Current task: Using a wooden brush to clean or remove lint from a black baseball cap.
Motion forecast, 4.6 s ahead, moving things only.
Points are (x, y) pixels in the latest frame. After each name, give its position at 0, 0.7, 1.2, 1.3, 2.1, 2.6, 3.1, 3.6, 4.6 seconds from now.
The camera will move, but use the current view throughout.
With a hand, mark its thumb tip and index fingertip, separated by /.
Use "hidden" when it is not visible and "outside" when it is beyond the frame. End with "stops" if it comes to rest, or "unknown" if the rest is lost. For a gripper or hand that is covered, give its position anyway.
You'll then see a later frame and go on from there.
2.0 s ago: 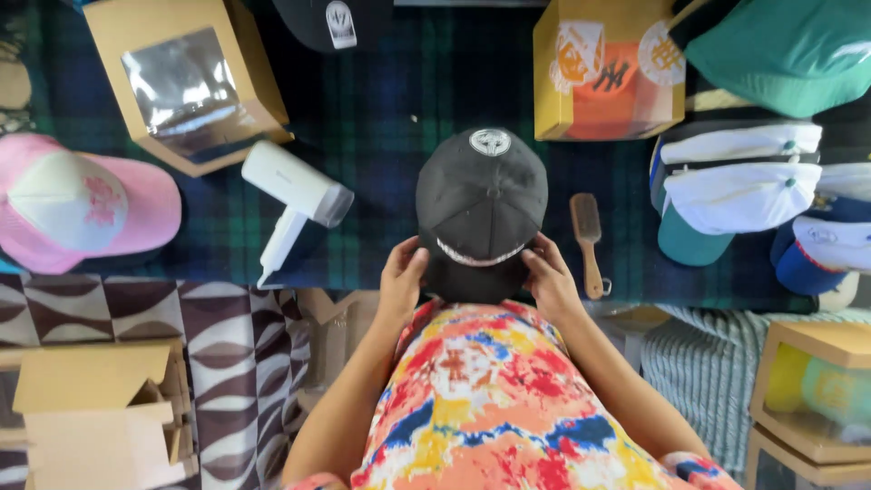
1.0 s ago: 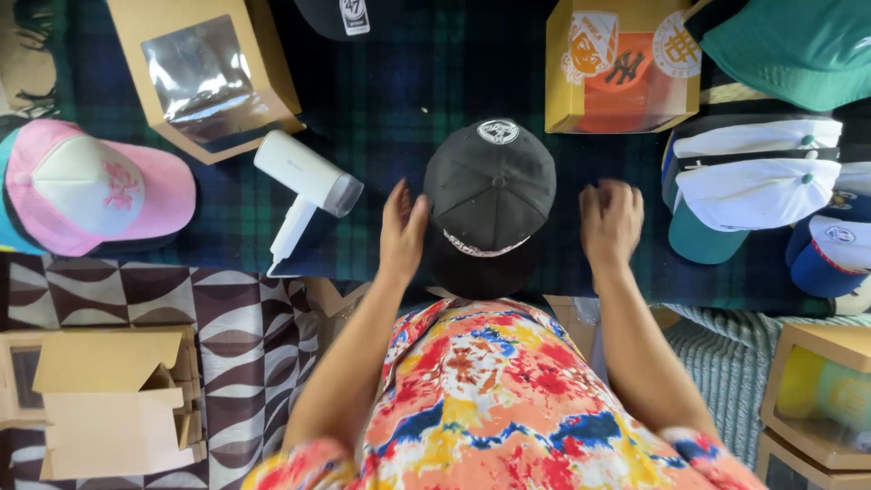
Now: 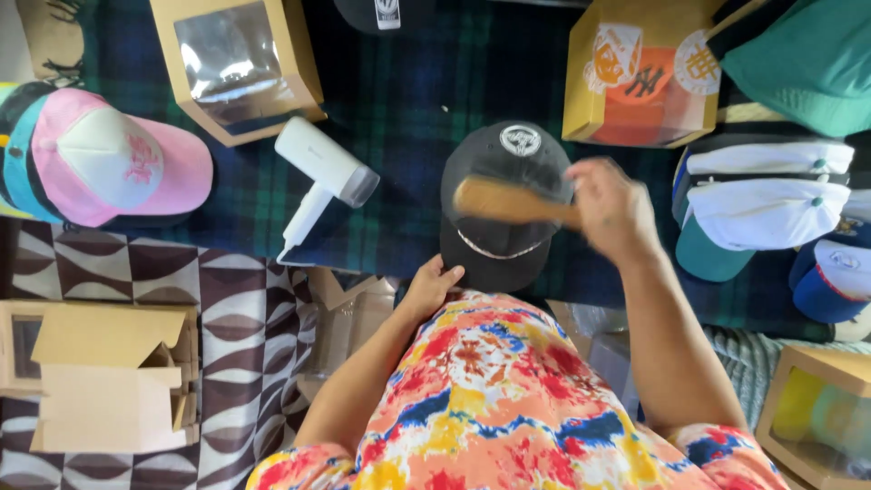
wooden brush: (524, 206) (554, 153) (519, 218) (510, 248) (537, 212) (507, 173) (502, 105) (567, 137) (573, 146)
left hand: (459, 264)/(459, 259) (459, 265)/(459, 259) (459, 264)/(459, 260) (457, 265)/(457, 260) (458, 264)/(463, 262) (469, 250)/(458, 231) (536, 236)/(547, 215) stops
right hand: (574, 196)/(563, 193) (561, 202)/(574, 196) (547, 226)/(562, 223) (535, 248)/(548, 245) (564, 219)/(566, 210) (534, 172)/(551, 163) (527, 112)/(523, 109) (582, 135)/(584, 138) (601, 187)/(605, 166)

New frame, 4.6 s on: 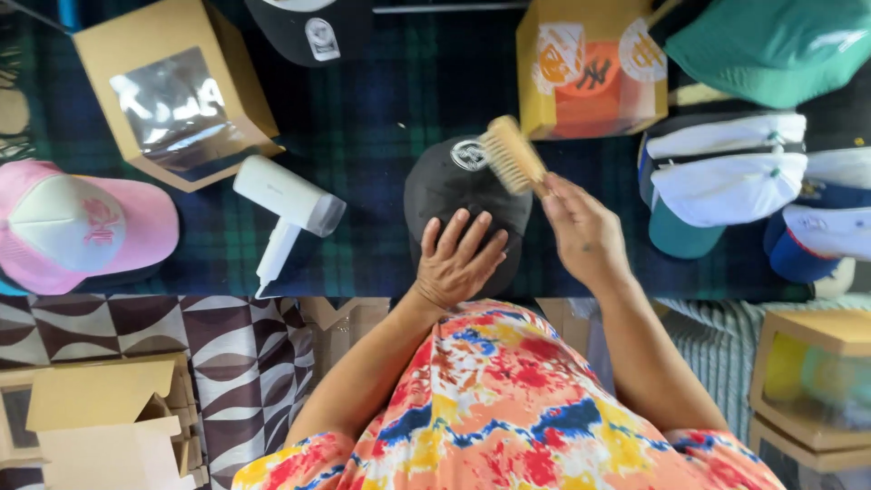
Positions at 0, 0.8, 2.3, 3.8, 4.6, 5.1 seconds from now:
wooden brush: (523, 165) (548, 223) (510, 173) (531, 144) (488, 195) (503, 135)
left hand: (504, 257)/(510, 237) (498, 261)/(495, 234) (494, 267)/(496, 239) (484, 263)/(479, 233) (477, 180)/(447, 197) (486, 123)/(462, 139)
right hand: (557, 199)/(560, 178) (555, 241)/(551, 227) (535, 210)/(534, 187) (546, 178)/(544, 167) (468, 241)/(464, 230) (466, 238)/(464, 233)

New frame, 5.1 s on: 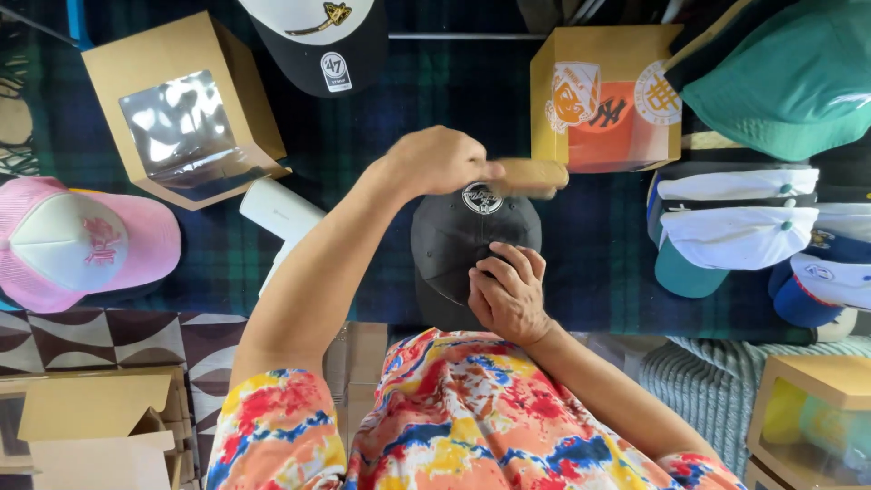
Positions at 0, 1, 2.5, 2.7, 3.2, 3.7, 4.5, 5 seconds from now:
wooden brush: (514, 174) (432, 171) (410, 249) (392, 272) (395, 266) (441, 252) (491, 254) (466, 162)
left hand: (498, 163)/(472, 174) (425, 165)/(403, 193) (399, 283)/(405, 292) (394, 293)/(393, 303) (388, 285)/(393, 302) (422, 283)/(414, 287) (465, 251)/(432, 253) (464, 155)/(437, 170)
right hand: (472, 279)/(470, 274) (472, 282)/(467, 272) (472, 290)/(470, 278) (473, 293)/(469, 278) (479, 294)/(475, 281) (481, 294)/(476, 281) (489, 299)/(480, 288) (494, 296)/(482, 286)

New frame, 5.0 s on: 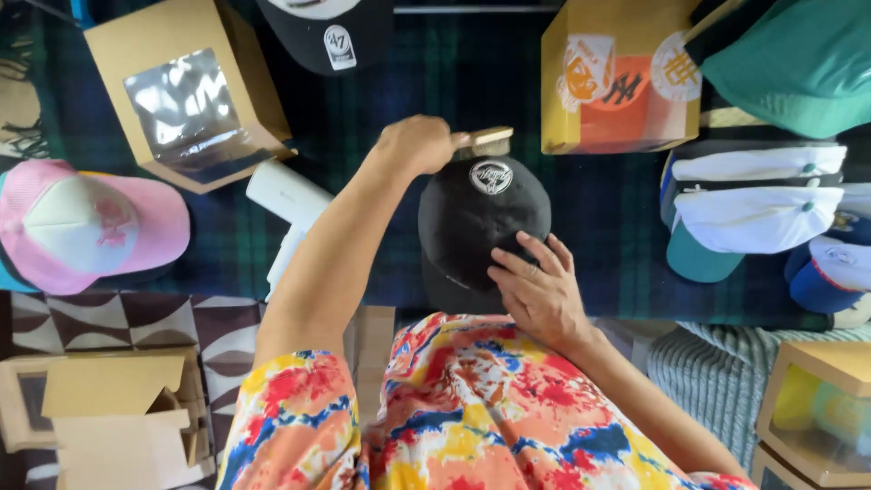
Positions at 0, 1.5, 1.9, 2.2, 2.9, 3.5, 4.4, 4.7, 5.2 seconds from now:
wooden brush: (475, 142) (414, 245) (463, 269) (514, 253) (441, 297) (479, 306) (601, 241) (474, 297) (572, 288)
left hand: (473, 134)/(445, 151) (415, 278)/(416, 288) (462, 304)/(462, 304) (420, 279)/(412, 266) (392, 271)/(434, 272) (434, 271)/(437, 272) (430, 271)/(433, 273) (404, 262)/(442, 273) (445, 277)/(445, 271)
right hand: (502, 279)/(490, 269) (498, 262)/(507, 233) (464, 326)/(463, 305) (522, 296)/(527, 310) (474, 319)/(475, 313) (501, 316)/(512, 316) (605, 268)/(615, 270) (503, 316)/(503, 310) (589, 310)/(596, 304)

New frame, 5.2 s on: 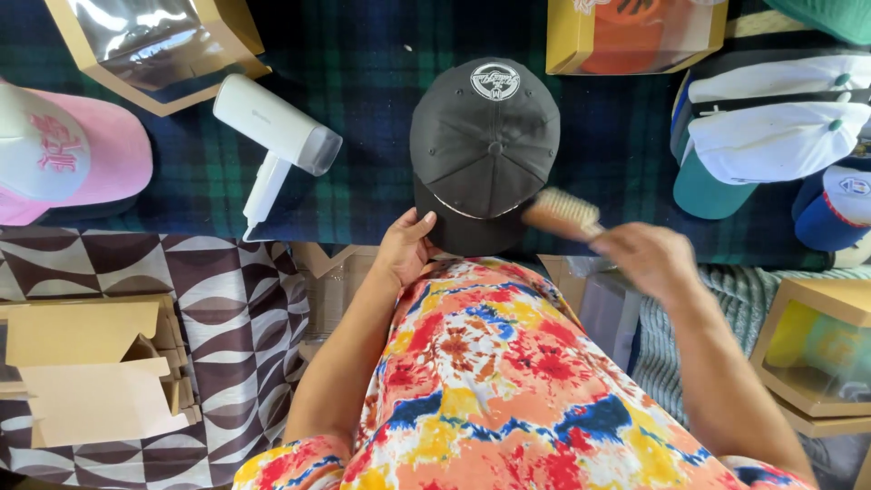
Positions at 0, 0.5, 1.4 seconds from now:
wooden brush: (574, 222) (593, 215) (626, 118)
right hand: (592, 243)/(598, 238) (604, 248)/(608, 245) (621, 164)/(621, 186)

